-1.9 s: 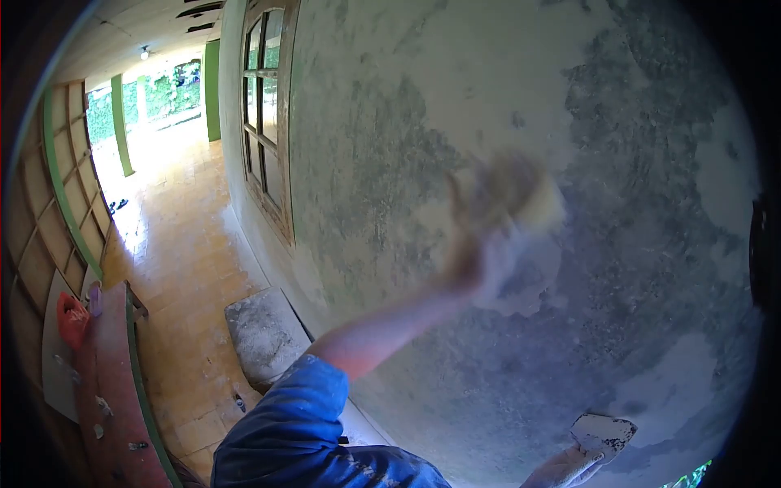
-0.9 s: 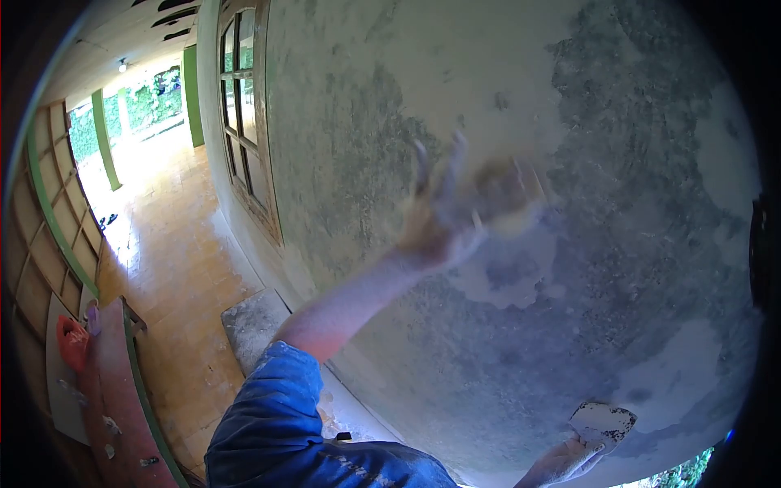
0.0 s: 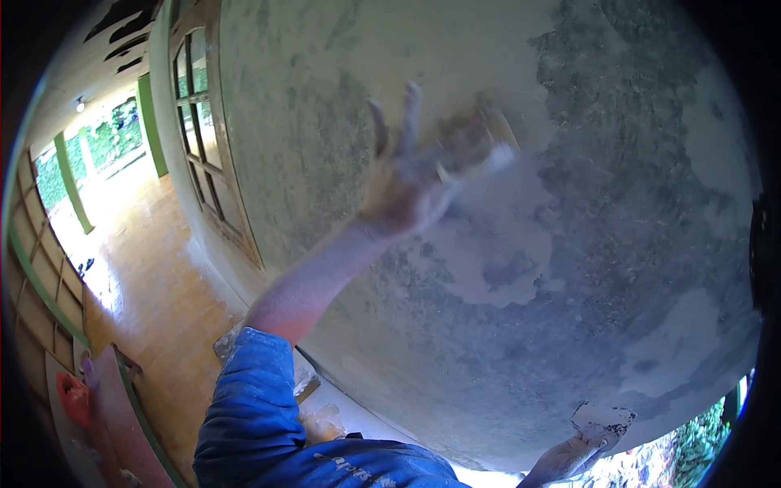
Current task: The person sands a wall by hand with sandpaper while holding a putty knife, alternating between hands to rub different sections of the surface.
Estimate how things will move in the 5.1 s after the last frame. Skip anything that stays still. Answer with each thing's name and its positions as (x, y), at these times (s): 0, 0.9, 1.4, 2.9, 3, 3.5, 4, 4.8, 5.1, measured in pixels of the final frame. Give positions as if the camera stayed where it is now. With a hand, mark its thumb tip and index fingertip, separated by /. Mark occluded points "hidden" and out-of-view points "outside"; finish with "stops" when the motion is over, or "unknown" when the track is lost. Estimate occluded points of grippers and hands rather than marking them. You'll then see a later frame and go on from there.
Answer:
folded worn sandpaper piece: (483, 144) (474, 125) (478, 143) (472, 115) (502, 225) (481, 129) (499, 204) (498, 241) (504, 286)
folded worn sandpaper piece: (603, 422) (584, 442) (580, 437) (585, 421) (586, 422) (584, 422) (584, 420) (588, 413) (599, 401)
left hand: (468, 173)/(501, 153) (460, 188)/(488, 151) (443, 203)/(474, 191) (475, 223)/(504, 199) (478, 232)/(505, 205) (469, 181)/(495, 149) (481, 214)/(512, 186) (466, 228)/(500, 208) (478, 287)/(505, 265)
right hand: (602, 447)/(616, 429) (578, 465)/(598, 449) (574, 462)/(596, 444) (585, 442)/(601, 426) (586, 444)/(601, 429) (585, 445)/(600, 429) (588, 441)/(602, 425) (593, 433)/(603, 418) (598, 425)/(612, 407)

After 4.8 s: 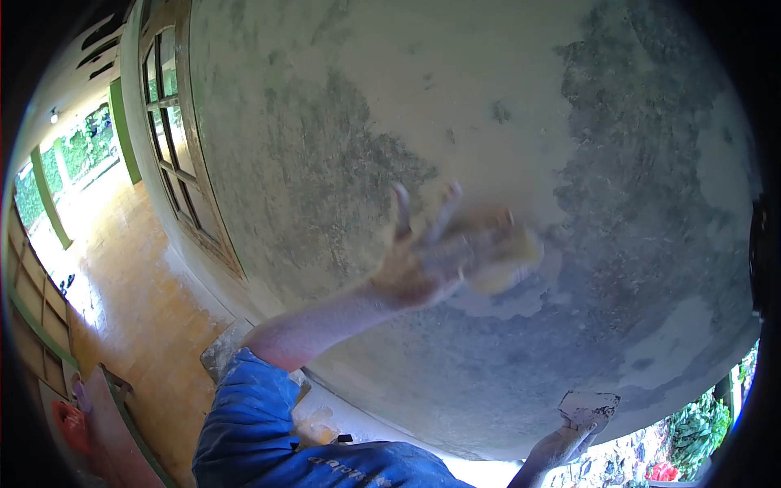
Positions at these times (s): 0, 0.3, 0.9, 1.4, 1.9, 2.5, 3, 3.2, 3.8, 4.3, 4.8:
folded worn sandpaper piece: (504, 257) (510, 302) (355, 348) (324, 335) (309, 323) (304, 321) (304, 324) (300, 321) (302, 327) stops
folded worn sandpaper piece: (588, 409) (598, 398) (511, 189) (450, 231) (517, 171) (500, 198) (415, 236) (529, 181) (539, 154) (428, 252) (509, 186)
left hand: (468, 242)/(510, 225) (482, 302)/(512, 282) (346, 354)/(353, 347) (316, 334)/(324, 325) (301, 323)/(309, 314) (295, 322)/(302, 311) (295, 323)/(301, 314) (291, 320)/(298, 311) (292, 325)/(300, 315) stops
right hand: (594, 429)/(603, 412) (599, 421)/(611, 402) (508, 223)/(511, 214) (472, 226)/(463, 209) (470, 214)/(471, 196) (481, 222)/(481, 212) (428, 246)/(431, 225) (472, 206)/(476, 177) (511, 202)/(490, 172) (462, 245)/(432, 226) (484, 220)/(461, 199)

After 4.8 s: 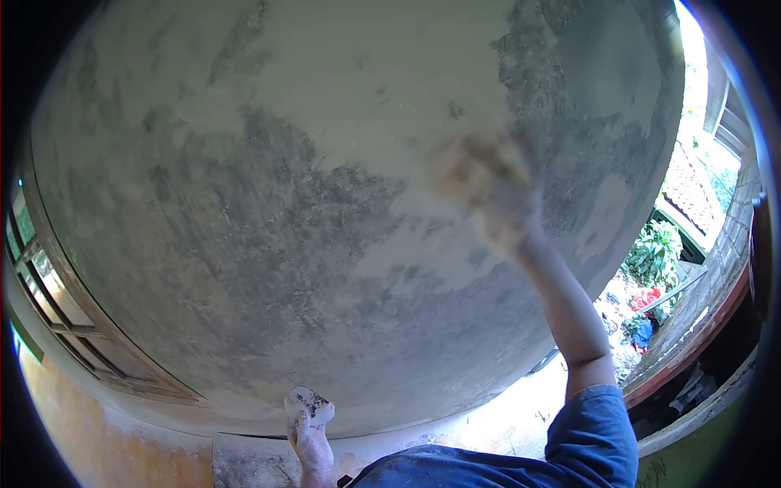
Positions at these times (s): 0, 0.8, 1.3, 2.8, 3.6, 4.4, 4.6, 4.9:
folded worn sandpaper piece: (309, 406) (313, 408) (319, 407) hidden (278, 377) (232, 344) stops
folded worn sandpaper piece: (461, 168) (446, 146) (470, 168) (475, 171) (475, 168) (416, 242) (464, 176) (470, 176)
right hand: (443, 207)/(433, 198) (438, 188)/(434, 165) (439, 218)/(436, 199) (452, 203)/(451, 187) (460, 199)/(462, 178) (428, 233)/(431, 231) (451, 206)/(455, 196) (447, 205)/(458, 192)

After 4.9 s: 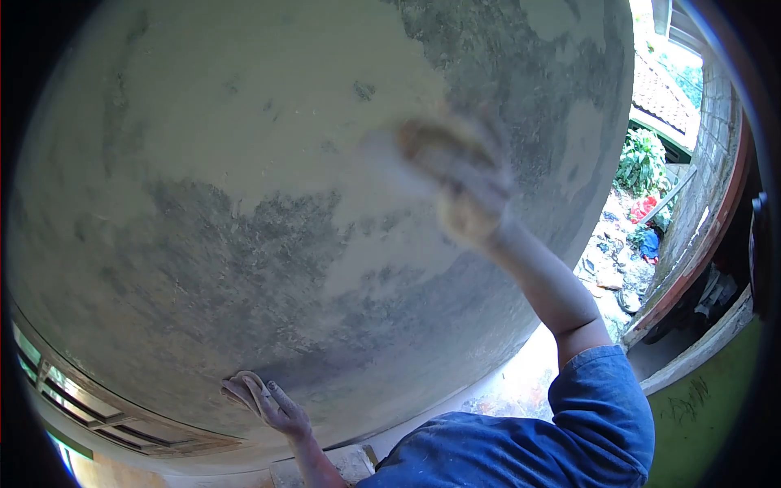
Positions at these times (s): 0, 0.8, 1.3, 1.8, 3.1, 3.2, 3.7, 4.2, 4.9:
folded worn sandpaper piece: (409, 156) (416, 148) (372, 246) (362, 217) (369, 222) (420, 130) (371, 217) (338, 231) (381, 220)
right hand: (394, 196)/(399, 181) (408, 185)/(413, 168) (376, 244)/(377, 221) (373, 221)/(379, 184) (375, 226)/(370, 209) (391, 193)/(394, 169) (375, 207)/(371, 198) (370, 201)/(365, 198) (398, 201)/(386, 191)

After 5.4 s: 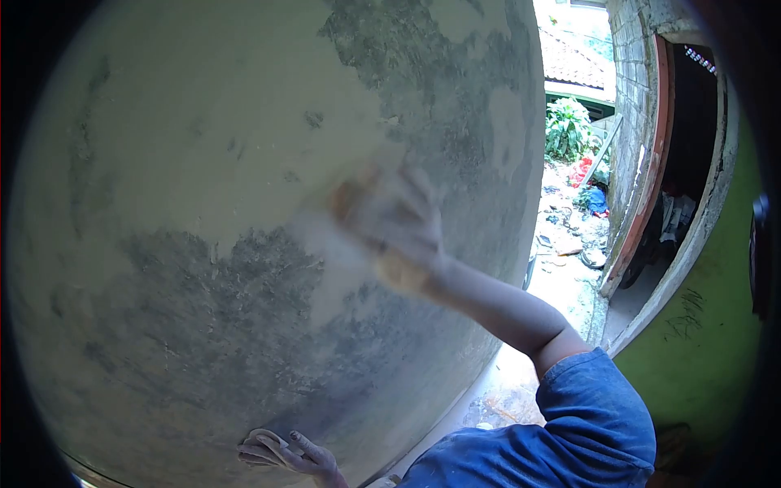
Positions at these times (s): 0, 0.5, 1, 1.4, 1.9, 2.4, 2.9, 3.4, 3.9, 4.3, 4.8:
folded worn sandpaper piece: (342, 220) (388, 143) (340, 206) (381, 143) (307, 288) (305, 266) (373, 138) (340, 213) (323, 240) (325, 255) (340, 216)
right hand: (353, 223)/(353, 206) (366, 189)/(370, 180) (363, 203)/(350, 193) (356, 195)/(356, 184) (322, 283)/(318, 274) (319, 272)/(297, 258) (332, 201)/(318, 170) (345, 211)/(320, 199) (339, 236)/(316, 227) (352, 231)/(315, 230) (355, 243)/(332, 221)

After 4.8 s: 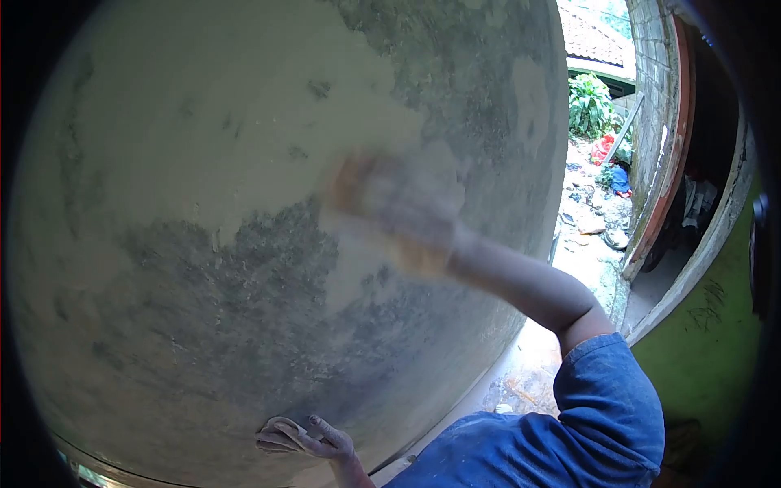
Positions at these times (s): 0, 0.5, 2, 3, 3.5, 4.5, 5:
folded worn sandpaper piece: (281, 434) (281, 434) (283, 433) (282, 435) (281, 434) (282, 434) (257, 427)
folded worn sandpaper piece: (354, 195) (358, 174) (335, 242) (367, 168) (344, 262) (356, 239) (472, 346)
left hand: (314, 418)/(288, 422) (313, 417)/(280, 419) (315, 417)/(278, 419) (319, 421)/(286, 422) (314, 420)/(279, 421) (314, 420)/(280, 421) (274, 417)/(245, 405)
right hand: (372, 223)/(345, 201) (374, 201)/(357, 192) (370, 219)/(351, 209) (390, 192)/(374, 179) (390, 252)/(368, 221) (374, 256)/(363, 245) (482, 343)/(469, 339)

